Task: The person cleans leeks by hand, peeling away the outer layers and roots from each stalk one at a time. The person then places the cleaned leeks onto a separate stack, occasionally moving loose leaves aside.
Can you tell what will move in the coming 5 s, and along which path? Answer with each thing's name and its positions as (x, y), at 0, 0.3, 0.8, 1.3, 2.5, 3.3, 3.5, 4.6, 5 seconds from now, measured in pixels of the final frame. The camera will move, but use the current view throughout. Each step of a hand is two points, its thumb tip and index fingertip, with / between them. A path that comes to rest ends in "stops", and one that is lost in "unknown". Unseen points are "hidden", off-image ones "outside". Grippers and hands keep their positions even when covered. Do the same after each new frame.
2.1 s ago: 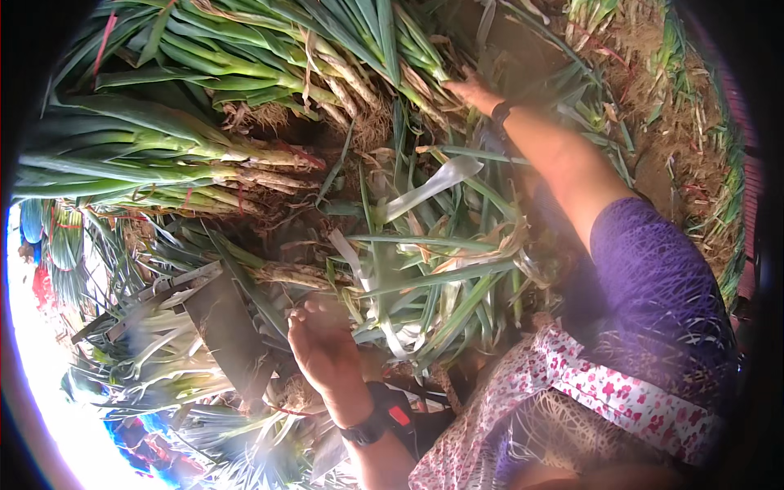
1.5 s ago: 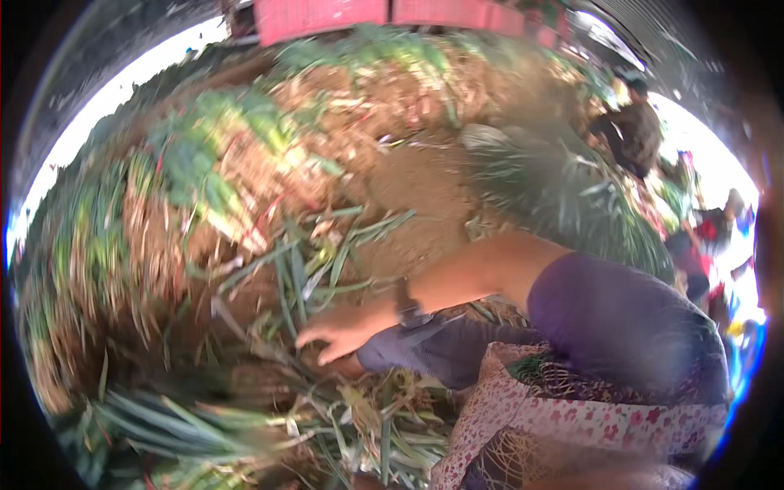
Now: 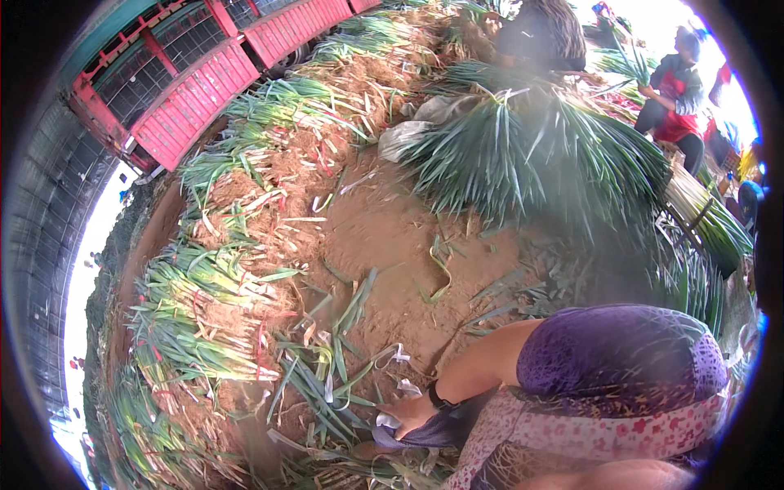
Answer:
left hand: (352, 429)/(349, 428) (360, 440)/(356, 439) (378, 457)/(374, 456) (399, 479)/(394, 478) (435, 470)/(430, 470) outside outside outside outside
right hand: (399, 439)/(378, 406) (400, 445)/(379, 412) (400, 445)/(377, 412) (399, 449)/(377, 417) (398, 456)/(374, 427) (392, 452)/(372, 428) (386, 453)/(367, 430) (350, 477)/(325, 473) (342, 471)/(330, 466)

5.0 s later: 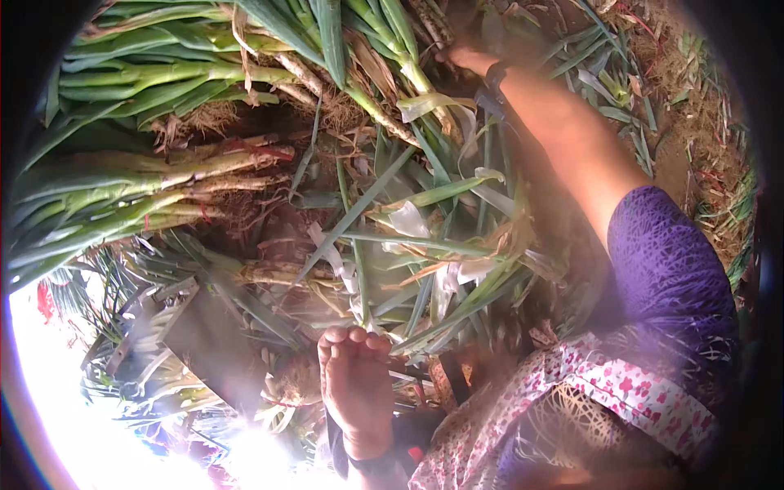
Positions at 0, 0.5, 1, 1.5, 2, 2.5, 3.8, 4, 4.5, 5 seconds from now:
bunch of unpeeled leeks: (361, 37) (354, 171) (368, 363) (379, 449) stops
slender light green leek: hidden hidden hidden (457, 377) (266, 477) (303, 459) hidden hidden hidden hidden
left hand: (335, 349)/(339, 337) (318, 368)/(326, 358) (326, 358)/(329, 338) (376, 389)/(386, 364) (298, 480)/(310, 462) (282, 444)/(314, 422) outside outside unknown
right hand: (434, 60)/(437, 38) (393, 230)/(382, 216) (409, 356)/(415, 273) (451, 399)/(442, 382) (462, 351)/(448, 330) (324, 470)/(312, 453) (442, 298)/(437, 292) (463, 302)/(457, 291) (457, 271)/(462, 255) (477, 234)/(486, 218)

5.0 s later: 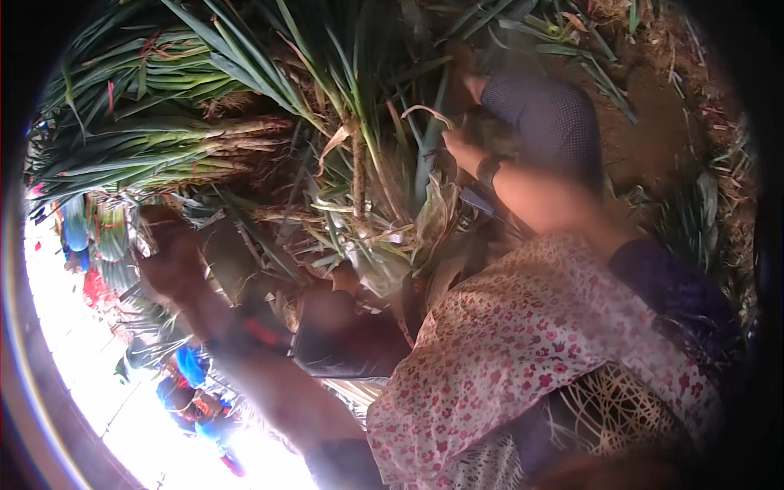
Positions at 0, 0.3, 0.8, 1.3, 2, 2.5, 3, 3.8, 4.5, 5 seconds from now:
thin leek: hidden hidden (316, 163) (251, 407) hidden hidden hidden hidden hidden hidden
thin leek with a yellowed leaf: hidden (370, 132) (327, 165) (294, 220) (238, 316) (240, 307) (291, 442) hidden hidden hidden
large thick leek: hidden hidden hidden hidden hidden hidden hidden (402, 205) (379, 177) (263, 296)
left hand: (124, 254)/(126, 233) (267, 235)/(275, 225) (289, 222)/(298, 211) (258, 412)/(253, 412) (218, 335)/(223, 327) (212, 317)/(212, 302) (288, 451)/(280, 450) (200, 387)/(202, 384) (243, 297)/(244, 294) (254, 299)/(266, 275)
right hand: (435, 134)/(441, 119) (374, 159)/(383, 140) (339, 202)/(334, 194) (361, 251)/(351, 241) (330, 316)/(309, 295) (357, 254)/(344, 233) (352, 353)/(326, 348) (392, 222)/(396, 220) (381, 203)/(388, 203) (321, 326)/(318, 293)

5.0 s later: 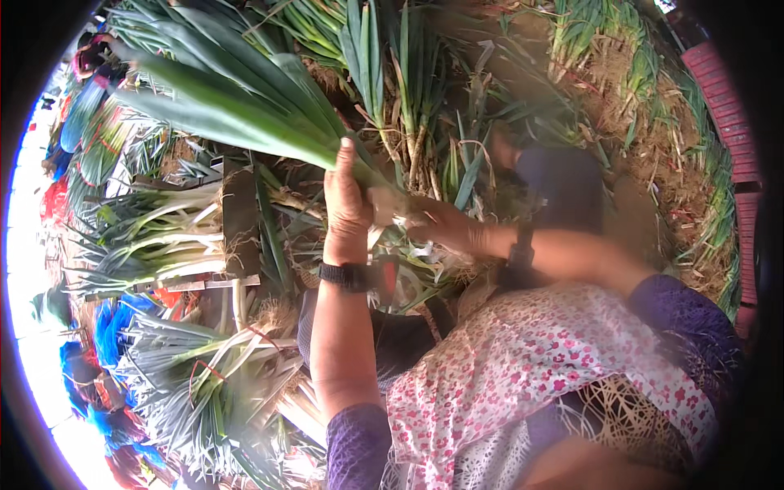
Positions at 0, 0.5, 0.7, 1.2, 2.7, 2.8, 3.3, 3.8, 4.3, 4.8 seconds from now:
large thick leek: (343, 159) (346, 170) (340, 182) (345, 153) (295, 171) (296, 168) (298, 182) (267, 206) (286, 279) outside
pale outer leek leaf: hidden hidden hidden hidden hidden hidden hidden (351, 261) (527, 269) (483, 189)
left hand: (348, 138)/(363, 134) (326, 147)/(338, 132) (314, 160)/(322, 142) (304, 162)/(287, 137) (249, 176)/(262, 155) (257, 171)/(271, 151) (278, 162)/(278, 146) (249, 180)/(237, 176) (238, 258)/(246, 258) outside
right hand: (412, 223)/(401, 198) (356, 174)/(357, 163) (394, 189)/(399, 189) (371, 176)/(367, 135) (357, 215)/(349, 191) (360, 213)/(351, 191) (357, 214)/(355, 204) (376, 255)/(377, 250) (542, 255)/(540, 246) (490, 186)/(483, 182)

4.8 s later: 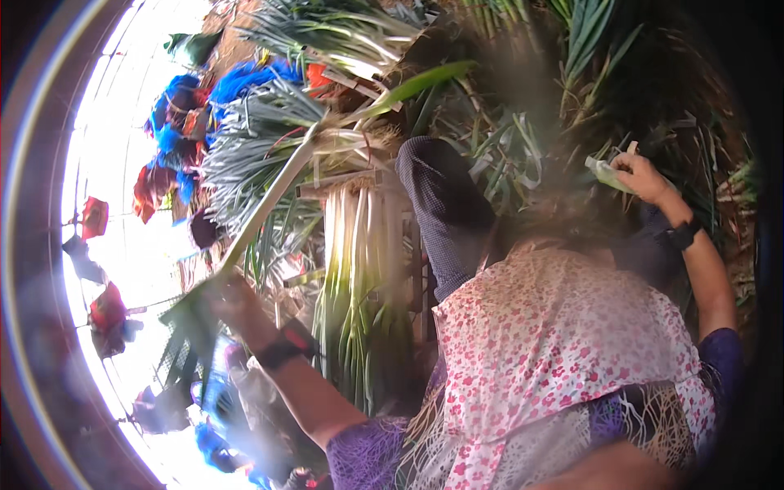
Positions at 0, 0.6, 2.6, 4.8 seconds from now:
large thick leek: (239, 251) (278, 263) hidden hidden
long slender leek: hidden hidden (614, 123) (593, 67)
left hand: (211, 294)/(213, 289) (234, 291)/(244, 281) (521, 135)/(527, 139) (558, 32)/(562, 43)
right hand: (616, 173)/(612, 168) (432, 155)/(412, 90) (584, 153)/(580, 158) (572, 103)/(570, 97)

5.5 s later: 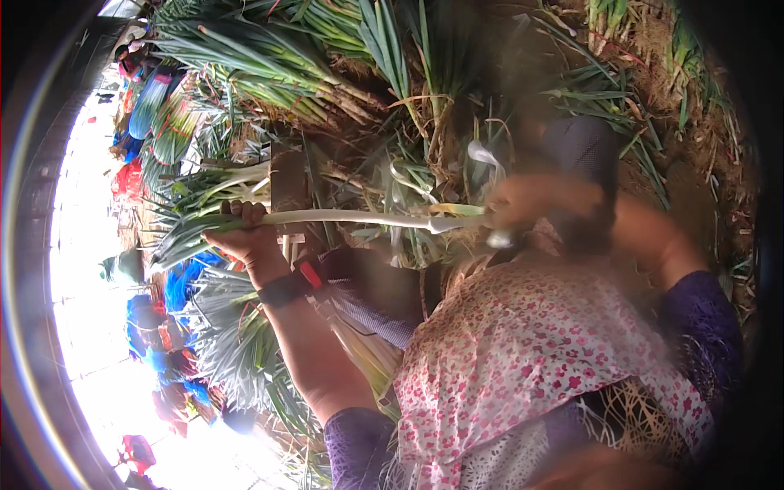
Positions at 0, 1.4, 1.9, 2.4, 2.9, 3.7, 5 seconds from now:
long slender leek: (282, 218) (172, 214) (214, 198) hidden hidden hidden hidden
leek with bent leaves: hidden hidden (495, 141) (525, 156) (425, 119) (422, 144) (383, 121)
left hand: (199, 228)/(227, 205) (247, 250)/(236, 251) (286, 187)/(289, 176) (360, 133)/(373, 124) (405, 114)/(426, 102) (403, 117)/(420, 111) (373, 113)/(373, 108)
right hand: (492, 219)/(490, 216) (245, 210)/(238, 197) (462, 113)/(460, 111) (519, 193)/(528, 199) (487, 204)/(475, 193) (485, 202)/(480, 194) (443, 167)/(448, 165)

